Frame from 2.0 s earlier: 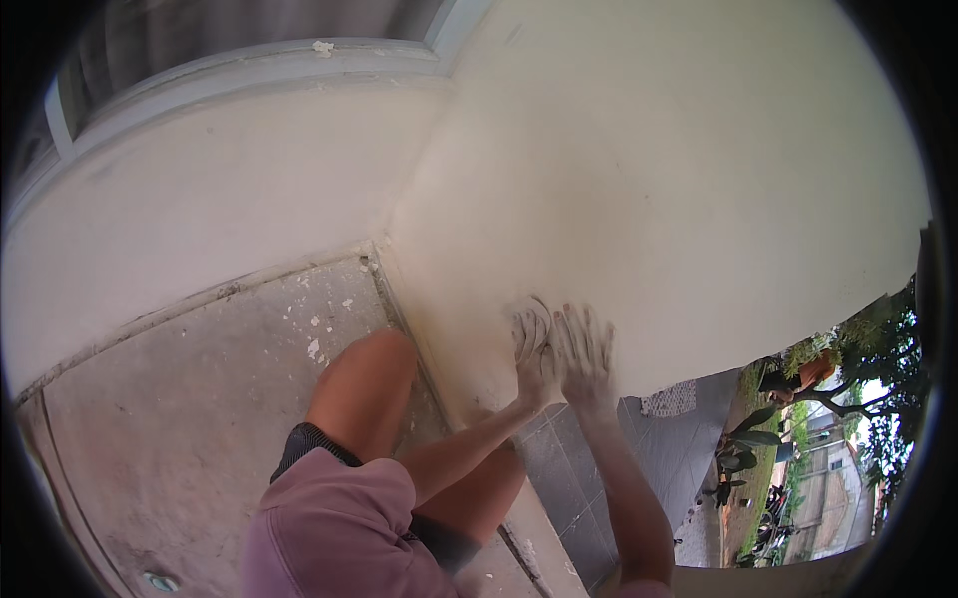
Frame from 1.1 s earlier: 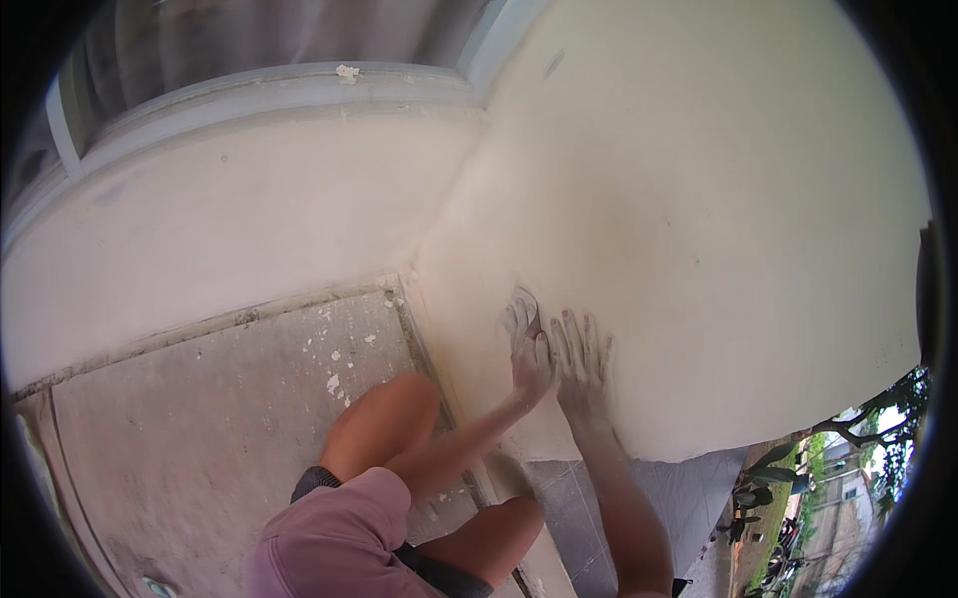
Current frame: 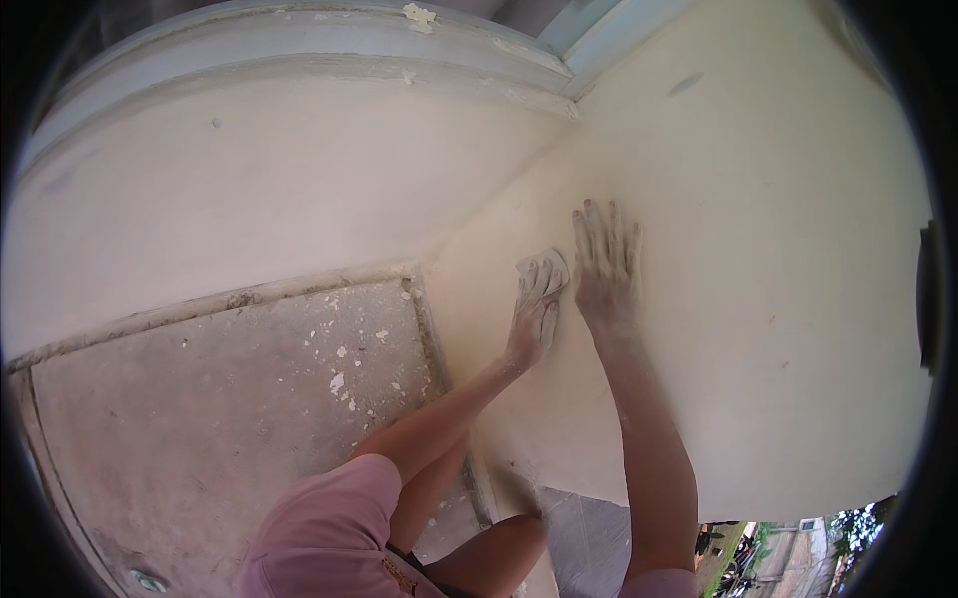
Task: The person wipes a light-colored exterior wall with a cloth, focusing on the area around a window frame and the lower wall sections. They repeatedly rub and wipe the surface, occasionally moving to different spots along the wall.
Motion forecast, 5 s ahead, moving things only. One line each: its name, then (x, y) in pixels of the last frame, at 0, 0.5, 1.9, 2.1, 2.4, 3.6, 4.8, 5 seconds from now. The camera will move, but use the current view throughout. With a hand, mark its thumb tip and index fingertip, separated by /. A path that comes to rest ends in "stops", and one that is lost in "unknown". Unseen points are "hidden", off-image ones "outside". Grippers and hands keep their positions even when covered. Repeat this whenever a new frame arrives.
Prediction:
reddish-brown sandpaper sheet: (545, 272) (521, 244) (518, 327) (500, 252) (502, 227) (433, 279) (520, 441) (512, 468)
left hand: (556, 287)/(559, 260) (543, 278)/(541, 255) (532, 346)/(530, 325) (514, 268)/(513, 249) (511, 243)/(513, 225) (451, 302)/(448, 285) (538, 462)/(531, 442) (522, 464)/(518, 450)
right hand: (586, 257)/(582, 213) (570, 310)/(559, 270) (563, 373)/(556, 336) (554, 322)/(552, 280) (540, 265)/(537, 225) (512, 272)/(508, 237) (553, 325)/(550, 290) (591, 360)/(593, 317)

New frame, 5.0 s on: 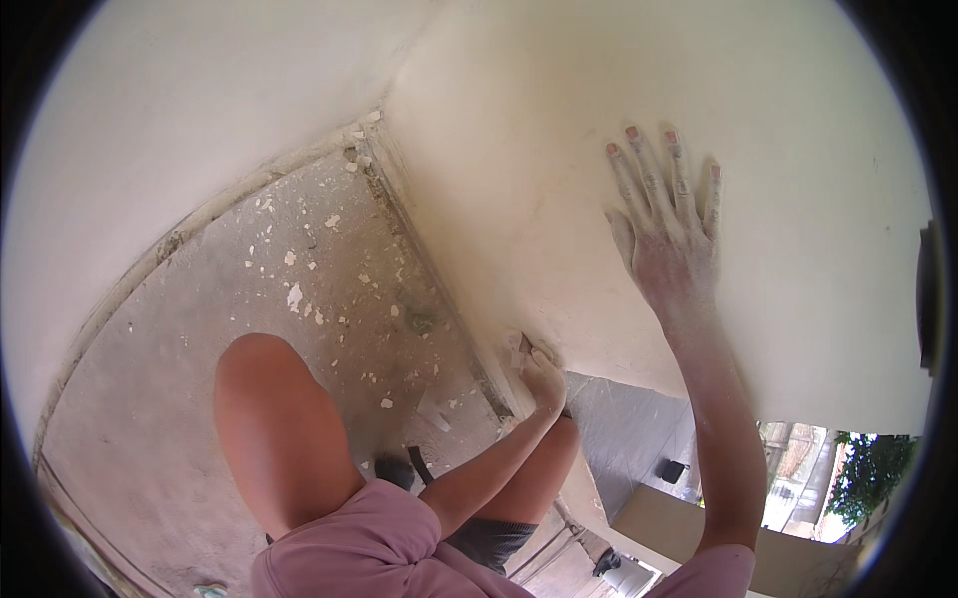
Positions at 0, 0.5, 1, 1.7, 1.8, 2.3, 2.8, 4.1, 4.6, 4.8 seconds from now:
reddish-brown sandpaper sheet: (522, 351) (526, 335) (550, 300) (541, 324) (551, 323) (604, 310) (617, 278) (618, 312) (667, 511) hidden
left hand: (533, 346)/(526, 328) (533, 328)/(528, 310) (568, 323)/(562, 289) (532, 317)/(556, 324) (544, 322)/(568, 329) (585, 303)/(621, 312) (583, 275)/(658, 257) (582, 214)/(590, 156) (37, 213)/(106, 61) unknown
right hand: (613, 209)/(612, 147) (599, 361)/(590, 325) (594, 359)/(611, 329) (616, 354)/(629, 335) (615, 350)/(633, 332) (596, 339)/(632, 342) (590, 306)/(627, 289) (601, 334)/(617, 310) (568, 484)/(572, 450) unknown

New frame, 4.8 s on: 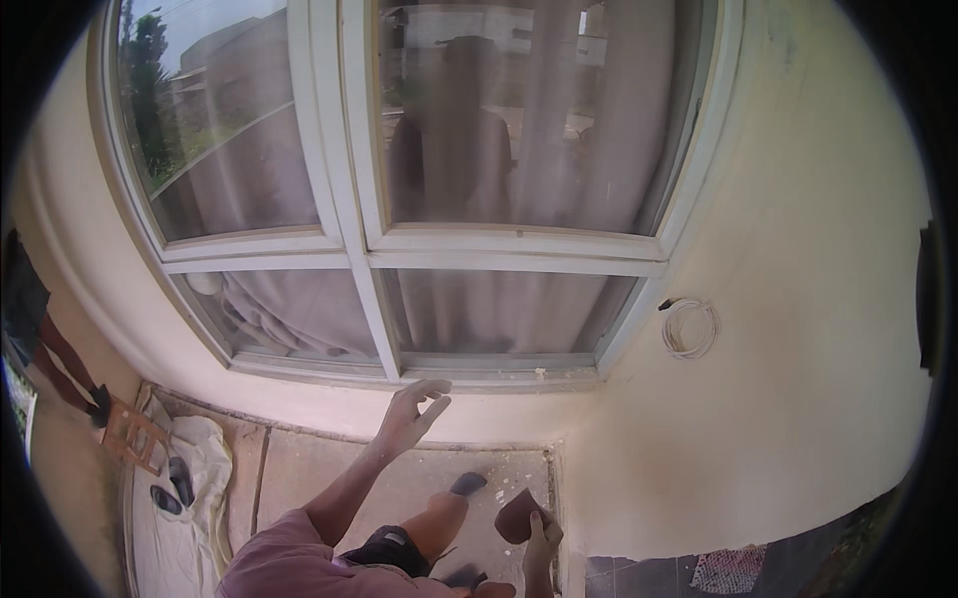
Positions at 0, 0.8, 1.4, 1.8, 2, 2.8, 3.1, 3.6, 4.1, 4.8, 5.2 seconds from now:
reddish-brown sandpaper sheet: (518, 517) (326, 554) (175, 541) (137, 478) (115, 425) (91, 146) (108, 206) (80, 113) (90, 157) (106, 233) (142, 296)
left hand: (444, 400)/(445, 388) outside outside outside outside (106, 387)/(106, 380) (89, 232)/(83, 213) (97, 212)/(84, 201) (135, 333)/(135, 323) (144, 556)/(152, 566) (220, 584)/(231, 594)
right hand: (529, 520)/(533, 507) (331, 528)/(328, 524) (170, 531)/(176, 524) (133, 469)/(140, 462) (112, 415)/(117, 407) (98, 158)/(86, 154) (112, 209)/(103, 211) (86, 124)/(75, 116) (97, 171)/(87, 159) (114, 246)/(100, 242) (149, 300)/(136, 300)

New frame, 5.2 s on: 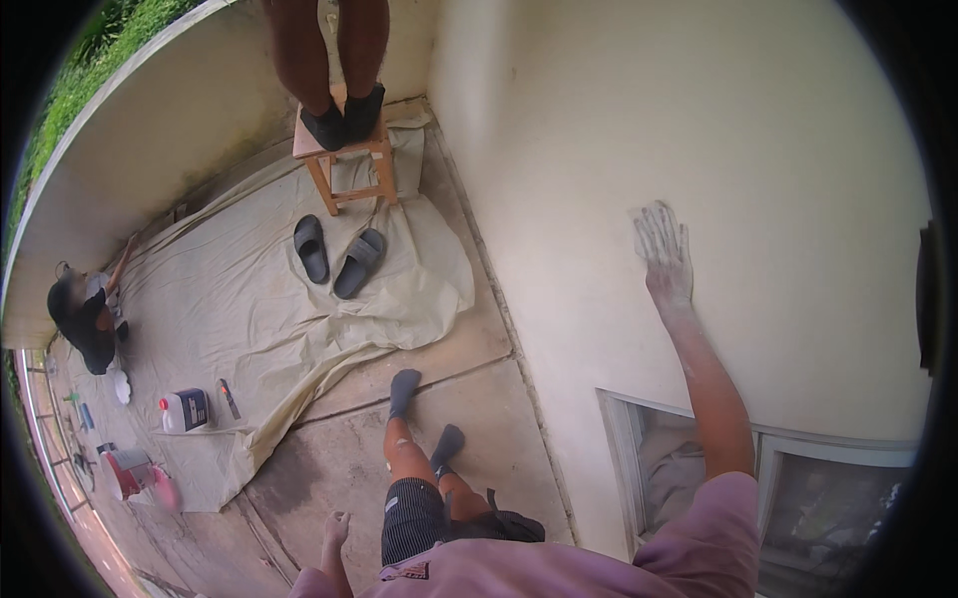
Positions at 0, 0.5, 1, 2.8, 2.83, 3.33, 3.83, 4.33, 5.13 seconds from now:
reddish-brown sandpaper sheet: (656, 230) (733, 21) (642, 117) (589, 333) (580, 343) (569, 365) (578, 358) (613, 415) (586, 400)
left hand: (349, 512)/(345, 514) (349, 491)/(347, 492) (373, 347)/(368, 345) (476, 424)/(476, 412) (476, 425)/(477, 413) (462, 430)/(464, 419) (461, 432)/(459, 417) stops
right hand: (656, 253)/(642, 216) (703, 31)/outside (648, 138)/(622, 101) (590, 349)/(583, 328) (586, 354)/(578, 335) (573, 375)/(565, 358) (575, 373)/(571, 358) (597, 414)/(597, 403) (590, 411)/(585, 395)

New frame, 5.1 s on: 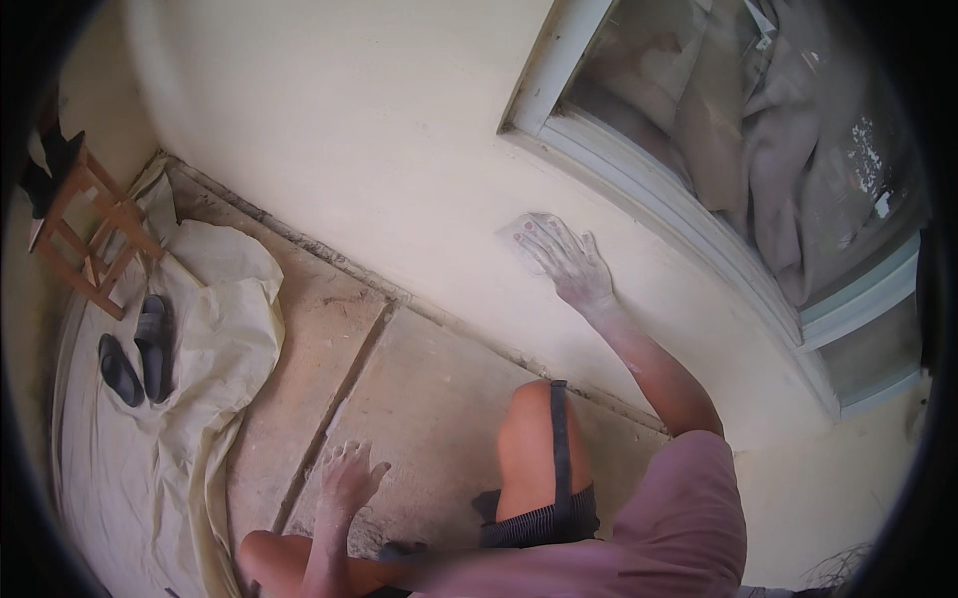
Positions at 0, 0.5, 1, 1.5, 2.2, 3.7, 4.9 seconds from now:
reddish-brown sandpaper sheet: (531, 239) (503, 148) (433, 232) (370, 224) (371, 260) (498, 298) (539, 363)
left hand: (387, 467)/(365, 443) (389, 464)/(367, 443) (404, 507)/(375, 475) (379, 581)/(340, 558) (412, 597)/(375, 590) (443, 314)/(426, 293) (479, 376)/(471, 362)
right hand: (556, 252)/(521, 230) (509, 180)/(486, 139) (456, 250)/(423, 235) (389, 247)/(363, 230) (383, 266)/(367, 262) (512, 303)/(491, 287) (547, 371)/(547, 357)

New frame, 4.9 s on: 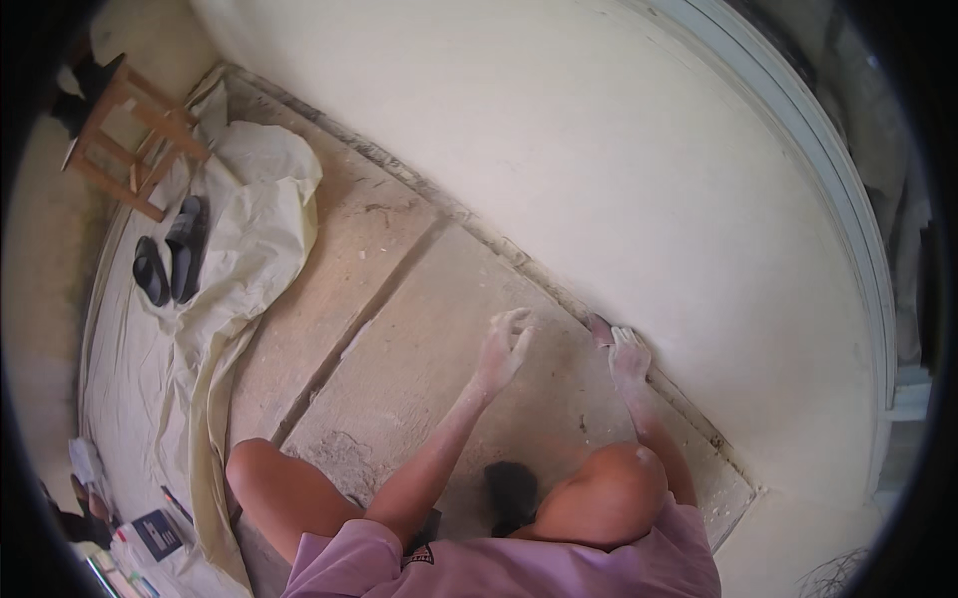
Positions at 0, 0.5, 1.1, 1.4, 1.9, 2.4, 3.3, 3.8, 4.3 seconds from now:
reddish-brown sandpaper sheet: (605, 330) (493, 297) hidden hidden hidden hidden hidden hidden hidden
left hand: (530, 331)/(526, 312) (316, 364)/(324, 350) outside outside unknown
right hand: (611, 343)/(615, 326) (501, 284)/(500, 275) unknown

